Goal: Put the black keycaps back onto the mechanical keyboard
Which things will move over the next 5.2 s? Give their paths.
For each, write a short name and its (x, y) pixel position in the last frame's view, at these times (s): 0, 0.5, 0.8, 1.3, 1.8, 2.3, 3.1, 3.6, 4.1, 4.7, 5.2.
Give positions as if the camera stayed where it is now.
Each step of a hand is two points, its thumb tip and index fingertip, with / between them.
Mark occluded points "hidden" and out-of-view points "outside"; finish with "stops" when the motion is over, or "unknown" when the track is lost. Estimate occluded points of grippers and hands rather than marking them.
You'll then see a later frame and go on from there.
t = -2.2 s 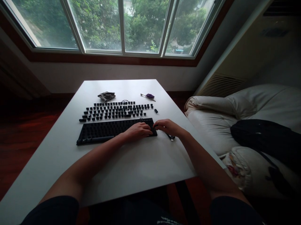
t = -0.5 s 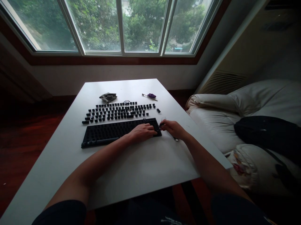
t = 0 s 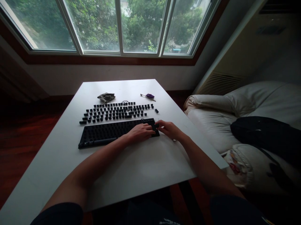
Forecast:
wire keycap puller: (158, 124) (161, 125) (161, 123) (174, 112) (160, 126) (160, 125) (162, 125) (162, 126) (161, 126) (157, 125) (160, 124)
left hand: (151, 136)/(156, 134) (151, 136)/(156, 135) (151, 136)/(156, 135) (151, 137)/(156, 134) (151, 135)/(154, 132) (152, 139)/(152, 134) (154, 138)/(154, 136) (154, 139)/(153, 135) (151, 137)/(149, 133) stops
right hand: (158, 129)/(156, 127) (158, 129)/(158, 129) (160, 126)/(159, 127) (169, 115)/(169, 115) (159, 130)/(162, 131) (159, 128)/(160, 129) (159, 129)/(162, 130) (161, 128)/(162, 130) (161, 127)/(160, 126) (156, 129)/(154, 127) (159, 125)/(159, 124)

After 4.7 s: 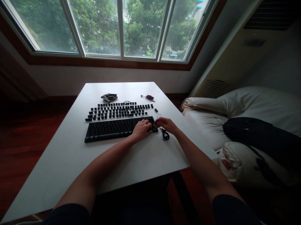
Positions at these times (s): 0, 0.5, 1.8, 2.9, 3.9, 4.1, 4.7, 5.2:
wire keycap puller: (158, 121) (160, 120) (165, 117) (159, 119) (162, 119) (161, 120) (162, 121) (164, 121)
right hand: (157, 124)/(156, 122) (160, 121)/(159, 120) (160, 118)/(160, 119) (156, 121)/(156, 122) (158, 122)/(158, 124) stops

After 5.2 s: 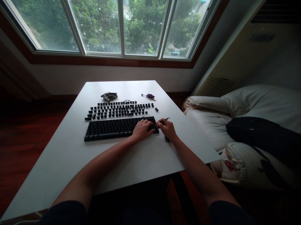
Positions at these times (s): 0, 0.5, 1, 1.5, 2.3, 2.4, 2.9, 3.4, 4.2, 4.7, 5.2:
wire keycap puller: (164, 121) (165, 120) (165, 121) (170, 118) (168, 119) (168, 120) (162, 120) (159, 119) (160, 116) (159, 123) (156, 124)
black keycap: (155, 129) (156, 126) (157, 124) (149, 114) (147, 114) stops
left hand: (154, 130)/(153, 126) (156, 128)/(153, 128) (156, 127)/(156, 126) (150, 117)/(150, 115) (148, 116)/(148, 114) (148, 116)/(147, 113) (151, 129)/(151, 127) (151, 135)/(150, 132) stops
right hand: (158, 122)/(158, 124) (159, 122)/(158, 124) (161, 121)/(160, 123) (166, 117)/(164, 120) (164, 119)/(163, 122) (164, 119)/(162, 121) (159, 123)/(159, 122) (159, 121)/(156, 122) (158, 118)/(157, 118) (161, 121)/(160, 122) (157, 123)/(156, 124)

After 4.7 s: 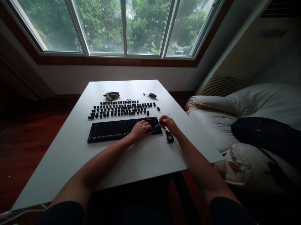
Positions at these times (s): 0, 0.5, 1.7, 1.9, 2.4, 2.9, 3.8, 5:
wire keycap puller: (160, 122) (157, 123) (157, 126) (157, 126) (158, 123) (157, 129) (162, 128) (168, 121)
black keycap: hidden hidden hidden hidden hidden hidden (155, 130) (142, 114)
left hand: (152, 134)/(151, 131) (152, 134)/(151, 131) (151, 133)/(150, 131) (152, 133)/(150, 131) (151, 133)/(151, 131) (152, 134)/(150, 132) (153, 133)/(152, 130) (142, 115)/(142, 114)
right hand: (163, 121)/(161, 121) (158, 122)/(157, 123) (155, 128)/(154, 127) (155, 128)/(154, 127) (157, 125)/(156, 125) (155, 132)/(154, 131) (159, 128)/(158, 127) (165, 124)/(165, 124)

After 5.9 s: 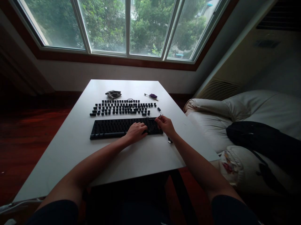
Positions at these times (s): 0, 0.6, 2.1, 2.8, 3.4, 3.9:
wire keycap puller: (159, 117) (153, 125) (159, 124) (162, 121) stops
black keycap: hidden hidden (152, 129) (154, 126) (141, 112) (141, 113)
left hand: (147, 134)/(146, 131) (147, 134)/(146, 131) (150, 132)/(150, 129) (152, 129)/(155, 127) (141, 114)/(141, 113) (140, 115)/(141, 114)
right hand: (156, 119)/(157, 122) (149, 127)/(150, 127) (155, 127)/(155, 127) (158, 122)/(158, 122) (161, 121)/(161, 122) (161, 121)/(160, 123)

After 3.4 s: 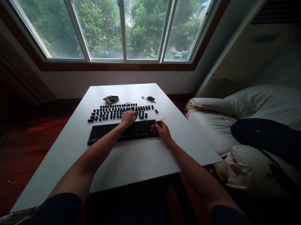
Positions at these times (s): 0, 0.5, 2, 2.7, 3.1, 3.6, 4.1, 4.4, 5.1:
wire keycap puller: (158, 122) (158, 123) (148, 129) (149, 125) (148, 122) (146, 120) (149, 121) (148, 121) (145, 124)
black keycap: hidden hidden hidden (142, 131) (142, 129) (139, 126) (132, 116) (133, 116) (131, 118)
left hand: (136, 117)/(137, 116) (136, 118)/(137, 117) (142, 138)/(140, 135) (141, 134)/(142, 131) (140, 133)/(143, 128) (139, 130)/(141, 127) (132, 118)/(133, 116) (133, 119)/(133, 118) (137, 135)/(137, 133)
right hand: (155, 123)/(156, 125) (155, 124)/(155, 125) (146, 133)/(145, 132) (147, 129)/(147, 129) (144, 124)/(146, 125) (143, 122)/(144, 123) (146, 122)/(148, 124) (146, 123)/(147, 124) (142, 127)/(143, 127)

